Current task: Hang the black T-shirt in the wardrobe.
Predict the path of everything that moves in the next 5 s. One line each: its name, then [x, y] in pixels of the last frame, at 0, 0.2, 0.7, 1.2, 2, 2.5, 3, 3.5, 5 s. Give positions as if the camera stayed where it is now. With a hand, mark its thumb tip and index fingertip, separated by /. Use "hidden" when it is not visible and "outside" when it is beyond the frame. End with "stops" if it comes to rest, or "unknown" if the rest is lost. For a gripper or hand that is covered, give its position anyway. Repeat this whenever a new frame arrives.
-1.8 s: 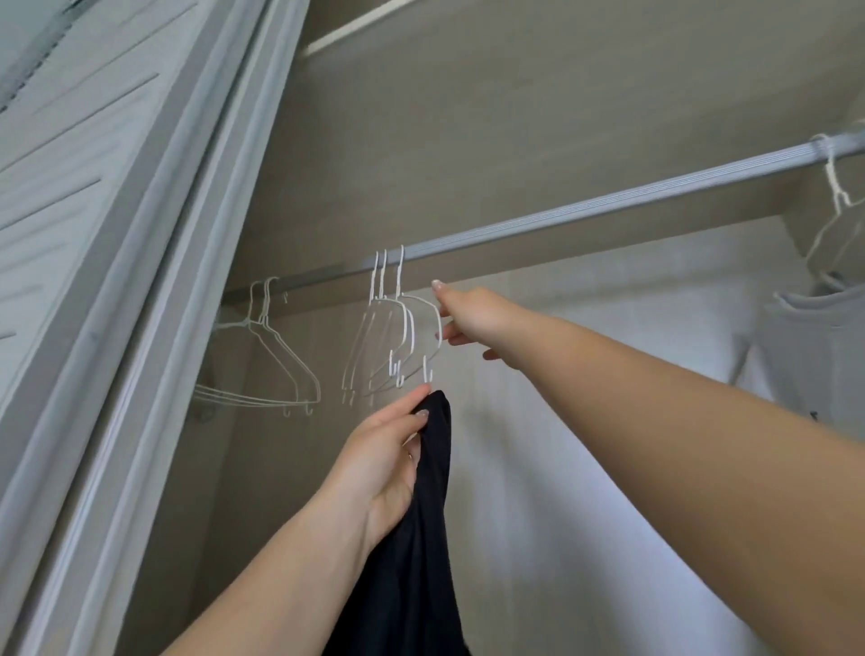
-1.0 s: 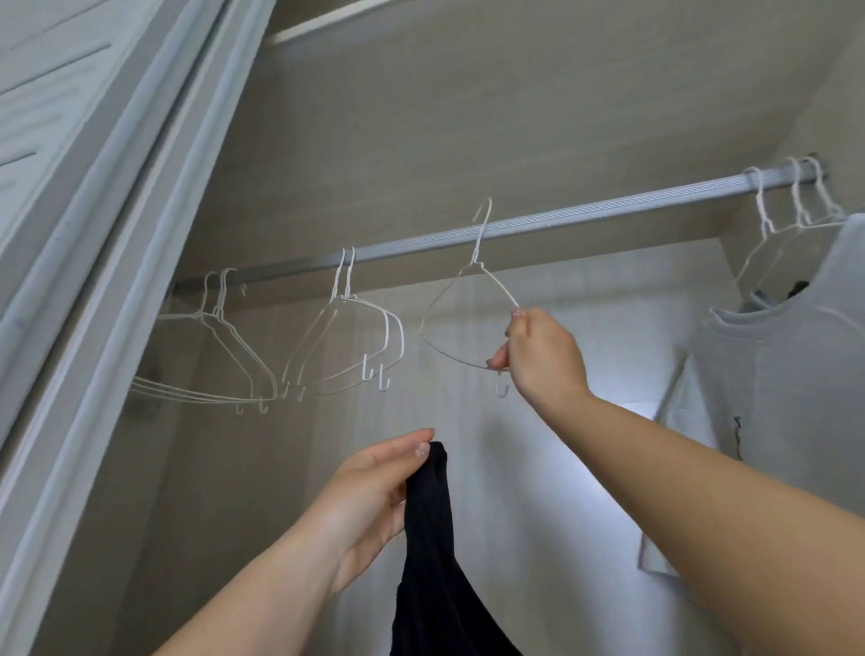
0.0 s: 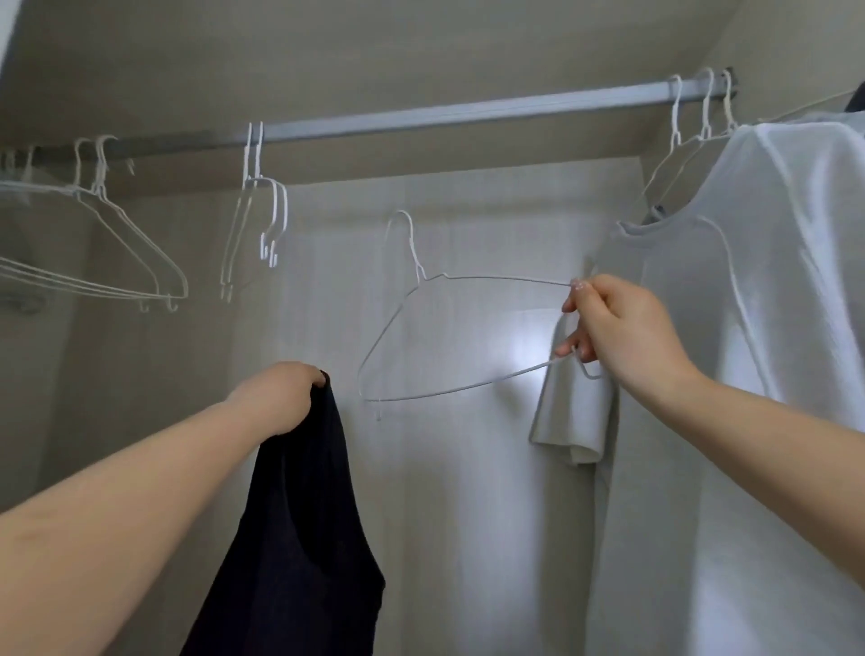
plain black T-shirt: [297, 555] [288, 629] outside [394, 636] outside outside outside outside [675, 342]
white wire hanger: [453, 329] [436, 387] [432, 430] [416, 450] [370, 478] [399, 501] [440, 484] [425, 479] [654, 151]
left hand: [288, 387]/[320, 374] [270, 428]/[289, 408] [296, 476]/[311, 435] [391, 381]/[391, 410] [346, 392]/[332, 425] [395, 438]/[390, 462] [345, 468]/[335, 476] [354, 463]/[338, 480] [723, 217]/[723, 193]
right hand: [580, 280]/[566, 313] [581, 321]/[571, 351] [582, 366]/[571, 397] [559, 403]/[552, 437] [476, 652]/[514, 655] [465, 565]/[479, 567] [524, 545]/[547, 551] [548, 539]/[516, 496] [691, 174]/[675, 169]

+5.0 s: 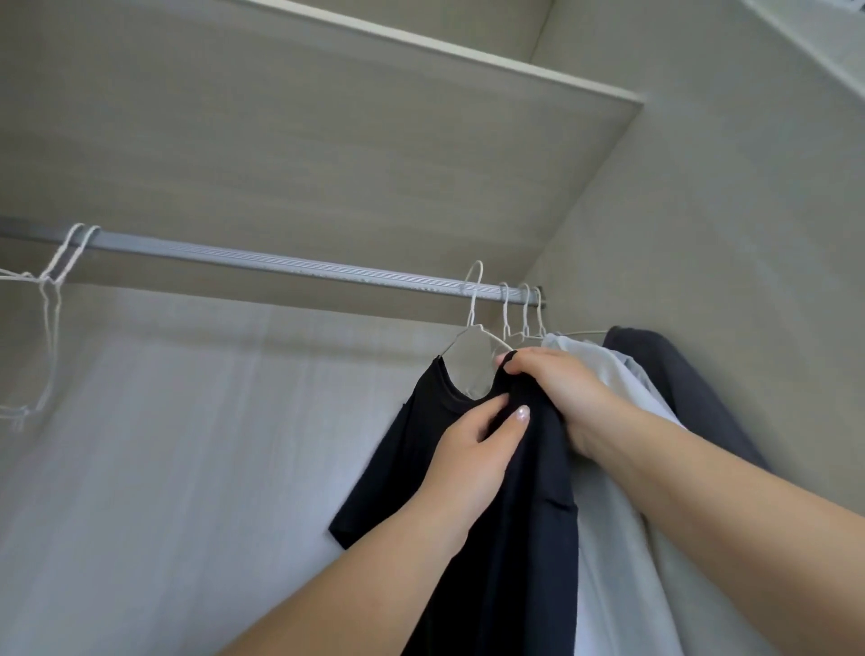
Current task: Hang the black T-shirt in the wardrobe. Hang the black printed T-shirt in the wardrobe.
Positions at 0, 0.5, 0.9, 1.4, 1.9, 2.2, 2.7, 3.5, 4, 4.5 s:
plain black T-shirt: [493, 527] [514, 534] [519, 579] outside stops
white wire hanger: [473, 348] [500, 353] [518, 355] [541, 399] hidden hidden hidden hidden hidden hidden
left hand: [524, 414]/[525, 392] [543, 405]/[546, 390] [508, 431]/[514, 426] outside unknown
right hand: [503, 370]/[490, 364] [511, 360]/[505, 361] [526, 336]/[515, 308] outside unknown

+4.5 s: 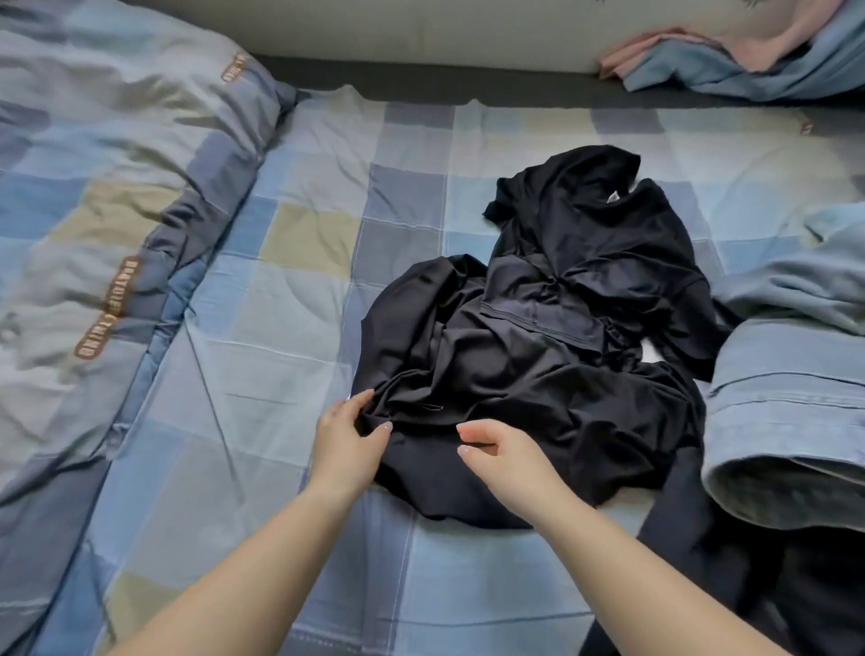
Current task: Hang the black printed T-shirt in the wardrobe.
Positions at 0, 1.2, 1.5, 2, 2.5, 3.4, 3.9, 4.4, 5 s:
black printed T-shirt: [507, 399] [647, 516] hidden hidden hidden hidden hidden hidden hidden
left hand: [387, 423]/[376, 391] [572, 399]/[564, 273] unknown
right hand: [459, 445]/[452, 424] outside/[797, 501] unknown

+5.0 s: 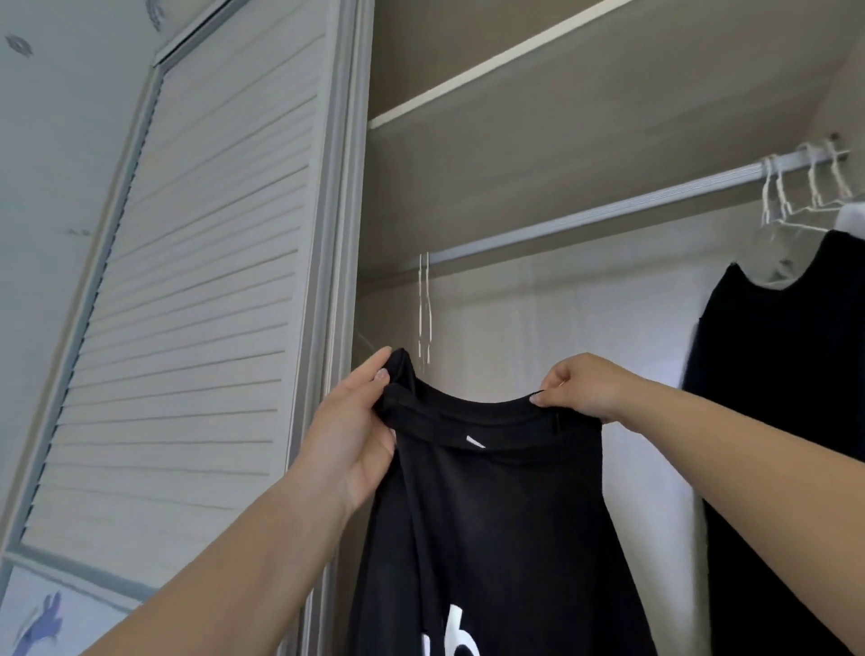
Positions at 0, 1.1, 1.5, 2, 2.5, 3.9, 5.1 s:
black printed T-shirt: [493, 534] [402, 448] [425, 469] [486, 603] outside outside outside
white wire hanger: [428, 318] [439, 315] [466, 329] [531, 429] [590, 543] [592, 551] [545, 565]
left hand: [390, 381]/[396, 350] [405, 345]/[409, 328] [419, 360]/[425, 342] [471, 428]/[486, 415] [480, 520]/[499, 521] [508, 522]/[521, 511] [497, 491]/[493, 519]
right hand: [528, 398]/[540, 402] [429, 309]/[420, 310] [457, 338]/[451, 329] [617, 439]/[591, 432] [765, 536]/[710, 519] [775, 539]/[712, 522] outside

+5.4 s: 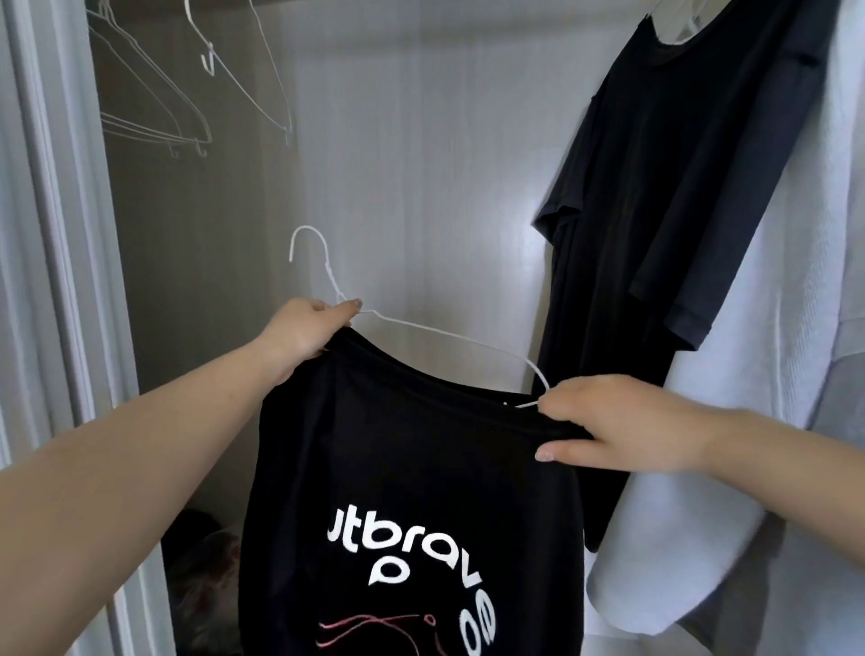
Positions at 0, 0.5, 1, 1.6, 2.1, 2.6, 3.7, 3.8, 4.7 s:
black printed T-shirt: [412, 514] [450, 507] [478, 489] [462, 475] [496, 389] [566, 209] [644, 148] [649, 147] [650, 156]
white wire hanger: [399, 352] [429, 341] [453, 314] [451, 290] [484, 201] outside outside outside outside
left hand: [361, 298]/[351, 328] [424, 302]/[405, 333] [404, 314]/[386, 334] [389, 278]/[352, 311] [479, 221]/[453, 221] [625, 53]/[605, 23] [710, 26]/outside [709, 34]/outside [367, 174]/[368, 151]
right hand: [537, 454]/[572, 435] [527, 384]/[577, 363] [550, 358]/[594, 353] [546, 354]/[515, 341] [526, 254]/[509, 244] [572, 41]/[582, 50] outside outside [387, 152]/[375, 119]

